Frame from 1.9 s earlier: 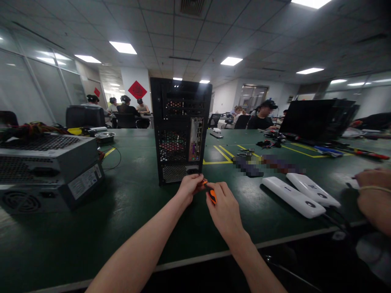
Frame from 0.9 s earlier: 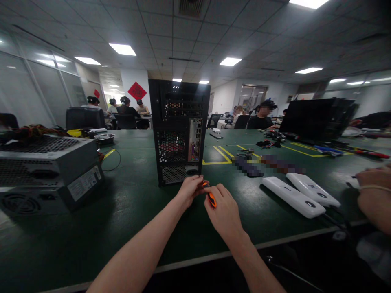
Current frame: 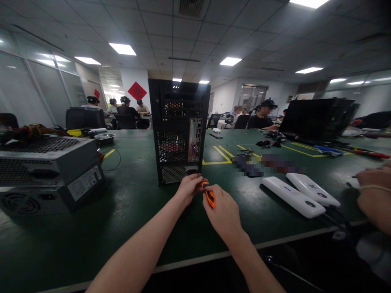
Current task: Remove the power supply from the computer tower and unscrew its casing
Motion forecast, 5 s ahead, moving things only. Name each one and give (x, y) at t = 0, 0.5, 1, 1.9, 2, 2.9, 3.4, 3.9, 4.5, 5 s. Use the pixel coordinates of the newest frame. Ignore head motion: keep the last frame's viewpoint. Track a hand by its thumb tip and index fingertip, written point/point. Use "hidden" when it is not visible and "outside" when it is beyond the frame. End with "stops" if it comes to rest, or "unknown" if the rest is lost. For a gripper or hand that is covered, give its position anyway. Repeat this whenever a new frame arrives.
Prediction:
left hand: (204, 177)/(204, 176) (203, 178)/(203, 175) (203, 179)/(203, 174) (204, 178)/(203, 175) (204, 178)/(203, 174) (203, 179)/(203, 174) (205, 178)/(204, 175) (204, 177)/(203, 176) (190, 181)/(192, 176) (190, 179)/(192, 177)

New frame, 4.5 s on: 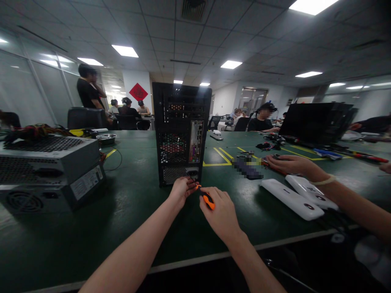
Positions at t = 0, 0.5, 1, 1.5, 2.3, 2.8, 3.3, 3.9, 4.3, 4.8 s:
orange and black screwdriver: (205, 198) (205, 196) (198, 195) (199, 195) (219, 190) (219, 191) (219, 197) (217, 198) (218, 199) (221, 197)
left hand: (191, 182)/(192, 177) (191, 180)/(193, 178) (193, 174)/(192, 179) (192, 176)/(194, 179) (196, 186)/(200, 183) (199, 187)/(199, 187) (194, 179)/(195, 177) (193, 179)/(196, 176) (194, 179)/(197, 176) (194, 178)/(200, 172)
right hand: (205, 198)/(201, 192) (204, 197)/(200, 191) (197, 195)/(199, 194) (198, 196)/(198, 193) (215, 188)/(214, 187) (216, 190)/(214, 188) (216, 193)/(214, 195) (212, 196)/(211, 197) (214, 196)/(212, 197) (216, 194)/(215, 196)

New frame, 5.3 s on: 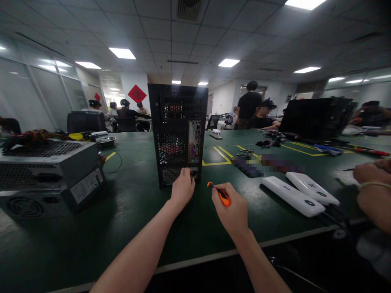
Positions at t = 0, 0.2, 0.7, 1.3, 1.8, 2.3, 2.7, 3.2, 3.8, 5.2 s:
orange and black screwdriver: (219, 193) (217, 192) (214, 191) (214, 190) (213, 190) (211, 193) (211, 193) (211, 192) (213, 191) (203, 194)
left hand: (193, 180)/(193, 174) (196, 183)/(200, 179) (197, 181)/(200, 177) (198, 182)/(200, 177) (197, 182)/(200, 177) (198, 181)/(200, 177) (198, 182)/(200, 177) (199, 180)/(201, 175) (199, 179)/(201, 175) (194, 183)/(196, 178)
right hand: (215, 191)/(215, 192) (214, 189)/(213, 189) (211, 190)/(210, 190) (210, 190)/(210, 189) (210, 191)/(209, 189) (209, 194)/(205, 190) (209, 193)/(208, 189) (209, 194)/(207, 189) (210, 191)/(209, 187) (200, 195)/(198, 190)

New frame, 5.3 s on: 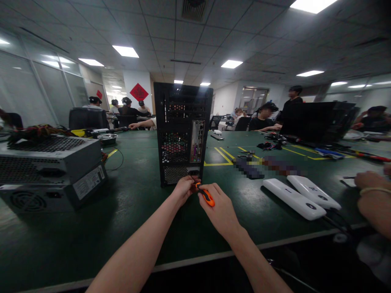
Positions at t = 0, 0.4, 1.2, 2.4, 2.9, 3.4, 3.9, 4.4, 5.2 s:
left hand: (196, 182)/(198, 178) (195, 182)/(198, 178) (193, 182)/(195, 179) (193, 182)/(196, 178) (192, 178)/(196, 177) (190, 176)/(195, 177) stops

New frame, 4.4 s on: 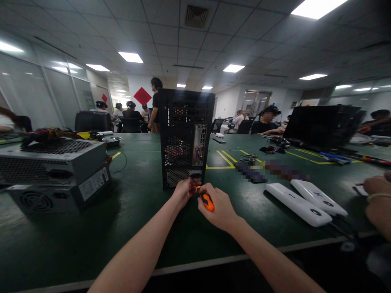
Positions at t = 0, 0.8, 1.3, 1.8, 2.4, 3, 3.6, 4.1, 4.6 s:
orange and black screwdriver: (205, 198) (205, 194) (205, 196) (205, 198) (206, 197) (215, 192) (214, 192) (216, 190) (217, 189)
right hand: (201, 200)/(199, 194) (201, 195)/(200, 191) (202, 198)/(201, 194) (203, 201)/(199, 196) (201, 198)/(199, 196) (211, 194)/(209, 191) (210, 192)/(208, 189) (212, 191)/(208, 185) (215, 189)/(215, 188)

